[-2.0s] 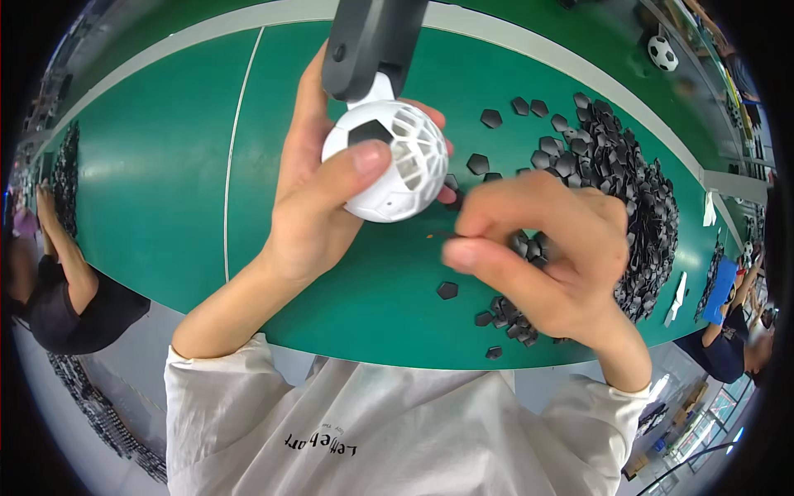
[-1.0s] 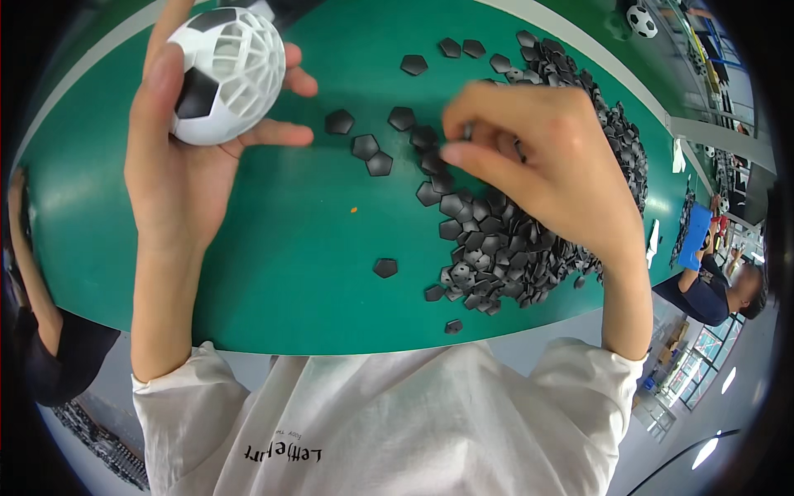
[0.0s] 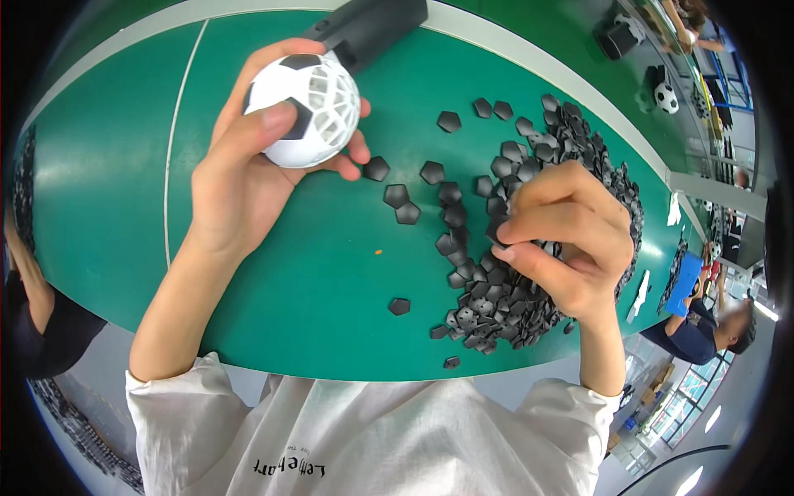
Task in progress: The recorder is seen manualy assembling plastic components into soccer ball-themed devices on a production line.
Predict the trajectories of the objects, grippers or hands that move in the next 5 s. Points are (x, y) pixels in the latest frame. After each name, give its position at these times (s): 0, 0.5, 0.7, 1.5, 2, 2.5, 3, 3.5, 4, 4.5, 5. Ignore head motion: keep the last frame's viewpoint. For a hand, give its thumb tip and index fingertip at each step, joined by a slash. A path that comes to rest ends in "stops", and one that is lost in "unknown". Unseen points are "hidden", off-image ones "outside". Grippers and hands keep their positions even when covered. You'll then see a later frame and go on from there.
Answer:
soccer-ball fan with black handle: (313, 93) (279, 79) (265, 83) (275, 51) (206, 40) (294, 81) (259, 76) (270, 75) (261, 71) (288, 17) outside
black plastic pentagon: (498, 236) (352, 135) (331, 147) hidden hidden hidden hidden hidden hidden hidden hidden
black plastic pentagon: hidden hidden hidden hidden (513, 189) (396, 137) (307, 99) (321, 103) hidden hidden hidden
left hand: (282, 95)/(329, 47) (245, 67)/(326, 41) (253, 68)/(320, 38) (243, 88)/(290, 53) (200, 42)/(203, 27) (230, 43)/(279, 30) (243, 33)/(300, 27) (258, 33)/(312, 31) (234, 51)/(277, 37) (261, 36)/outside outside
right hand: (501, 239)/(507, 227) (353, 149)/(356, 129) (346, 149)/(351, 134) (489, 139)/(499, 123) (523, 204)/(537, 203) (413, 145)/(422, 131) (315, 100)/(319, 80) (320, 116)/(338, 91) (296, 127)/(316, 120) (657, 236)/(665, 225) (634, 298)/(639, 292)

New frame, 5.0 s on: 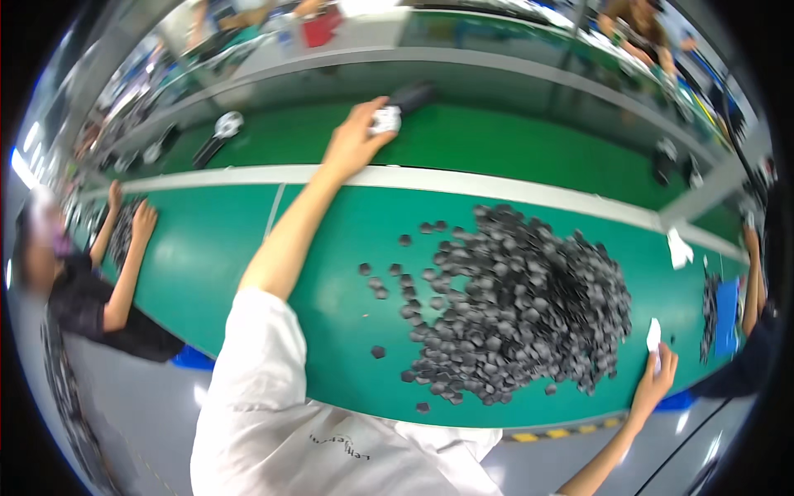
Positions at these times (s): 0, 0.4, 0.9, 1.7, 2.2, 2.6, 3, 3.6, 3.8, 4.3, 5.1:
soccer-ball fan with black handle: (392, 114) (371, 117) (403, 110) (645, 92) stops
white paper slip with QR code: (654, 340) (647, 320) (657, 365) (611, 293) (607, 288) (620, 302) (545, 374) hidden hidden hidden hidden
left hand: (396, 132)/(388, 102) (369, 119)/(358, 116) (403, 127)/(402, 109) (597, 250)/(571, 267) (593, 246)/(567, 259) (610, 283)/(616, 270) (520, 351)/(535, 347) unknown
right hand: (658, 355)/(664, 347) (667, 326)/(669, 318) (666, 357)/(657, 348) (648, 286)/(611, 306) (645, 278)/(608, 308) (641, 297)/(651, 269) (581, 378)/(580, 328) unknown

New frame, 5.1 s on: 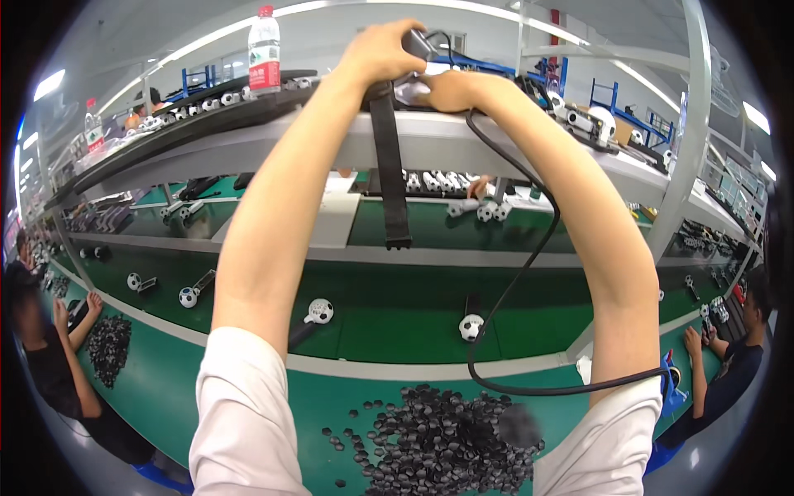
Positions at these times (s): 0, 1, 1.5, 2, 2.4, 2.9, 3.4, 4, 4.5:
soccer-ball fan with black handle: (193, 291) (193, 291) (193, 291) (193, 291) (193, 291) (237, 297) (254, 301) (251, 305) (286, 370)
black device with strap and cable: (409, 56) (417, 78) hidden hidden hidden hidden hidden hidden hidden
left hand: (419, 65)/(423, 30) (424, 84)/(444, 71) (439, 76)/(448, 66) (121, 325)/(115, 319) (263, 331)/(258, 316) (244, 315)/(231, 290) (391, 344)/(394, 321) (257, 315)/(248, 298) (288, 396)/(280, 371)
right hand: (412, 96)/(419, 88) (439, 96)/(458, 92) (447, 94)/(452, 86) unknown

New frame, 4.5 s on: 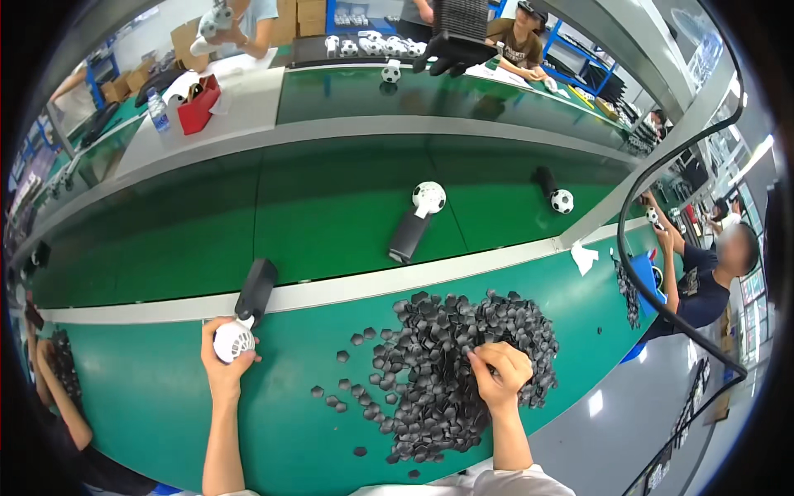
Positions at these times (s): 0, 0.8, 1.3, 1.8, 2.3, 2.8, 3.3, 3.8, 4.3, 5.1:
soccer-ball fan with black handle: (241, 327) (276, 406) (287, 385) (324, 429) (322, 430) (330, 422) (301, 421) (313, 418) (332, 417) (325, 417)
black plastic pentagon: (470, 351) (425, 419) (417, 428) (351, 423) (342, 431) hidden hidden hidden hidden hidden
black plastic pentagon: hidden hidden hidden hidden hidden hidden (399, 348) (362, 441) (357, 438) hidden
left hand: (252, 351)/(231, 319) (299, 387)/(266, 348) (256, 347)/(255, 331) (325, 422)/(290, 341) (325, 432)/(304, 365) (338, 425)/(304, 369) (289, 386)/(252, 333) (323, 421)/(327, 387) (347, 428)/(351, 403) (335, 432)/(310, 376)
right hand: (472, 348)/(480, 350) (430, 407)/(427, 418) (418, 424)/(417, 432) (359, 423)/(362, 420) (344, 435)/(359, 430) (378, 396)/(387, 389) (409, 350)/(407, 344) (356, 446)/(359, 440) (353, 440)/(366, 434) (398, 388)/(402, 378)

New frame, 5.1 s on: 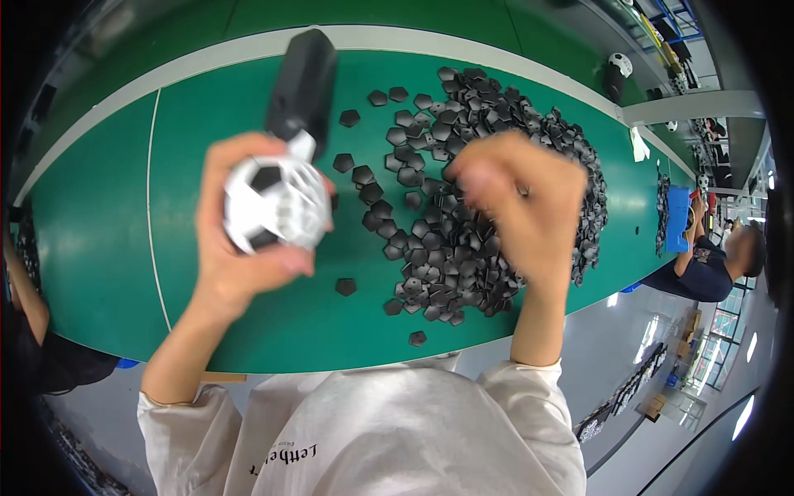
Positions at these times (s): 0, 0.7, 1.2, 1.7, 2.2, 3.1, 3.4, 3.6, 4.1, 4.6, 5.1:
soccer-ball fan with black handle: (285, 180) (256, 147) (266, 169) (265, 161) (278, 177) (301, 198) (302, 214) (297, 205) (164, 97) (257, 163) (320, 245)
black plastic pentagon: hidden hidden hidden (361, 217) (335, 228) (339, 269) hidden hidden hidden hidden hidden
black plastic pentagon: hidden hidden hidden hidden hidden hidden hidden hidden (420, 117) (403, 179) (332, 299)
left hand: (308, 253)/(284, 143) (248, 182)/(248, 106) (256, 230)/(250, 111) (247, 187)/(257, 108) (262, 213)/(272, 119) (313, 271)/(305, 155) (316, 297)/(305, 172) (270, 281)/(286, 148) (115, 110)/(147, 82) (130, 149)/(216, 93) (259, 225)/(336, 182)
right hand: (442, 184)/(450, 169) (432, 116)/(436, 117) (384, 232)/(395, 226) (364, 224)/(378, 216) (360, 248)/(335, 232) (322, 271)/(348, 267) (315, 275)/(359, 260) (323, 261)/(365, 231) (434, 125)/(438, 111) (419, 173)/(414, 152) (343, 311)/(333, 299)

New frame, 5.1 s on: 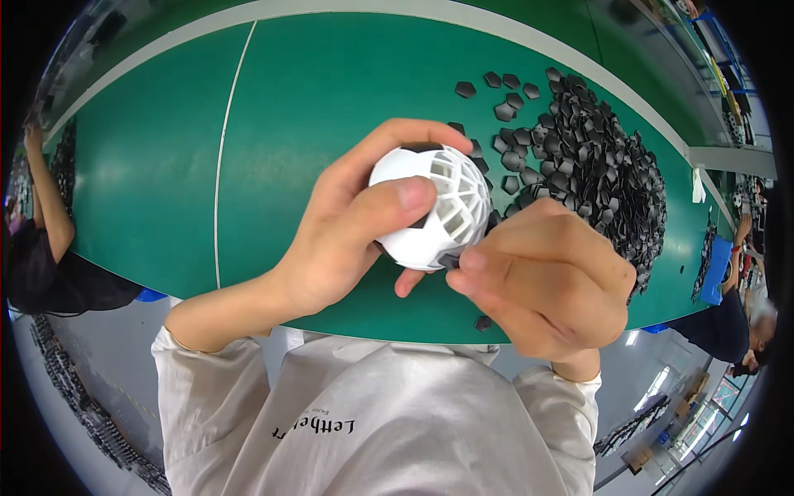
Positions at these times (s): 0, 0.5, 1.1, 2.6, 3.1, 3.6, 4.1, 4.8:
soccer-ball fan with black handle: (431, 205) (435, 211) (430, 265) outside stops
soccer-ball fan with black handle: hidden hidden hidden outside outside outside (471, 129) (271, 53)
black plastic pentagon: hidden hidden hidden hidden hidden (539, 148) (548, 187) (560, 272)
left hand: (414, 157)/(458, 145) (423, 178)/(465, 149) (430, 378)/(470, 193) outside outside outside (366, 153)/(469, 92) (213, 51)/(236, 35)
right hand: (452, 274)/(462, 257) (431, 273)/(472, 223) (422, 324)/(491, 236) (509, 153)/(515, 142) (538, 177)/(527, 147) (546, 155)/(561, 142) (562, 146)/(598, 135) (560, 258)/(581, 280)

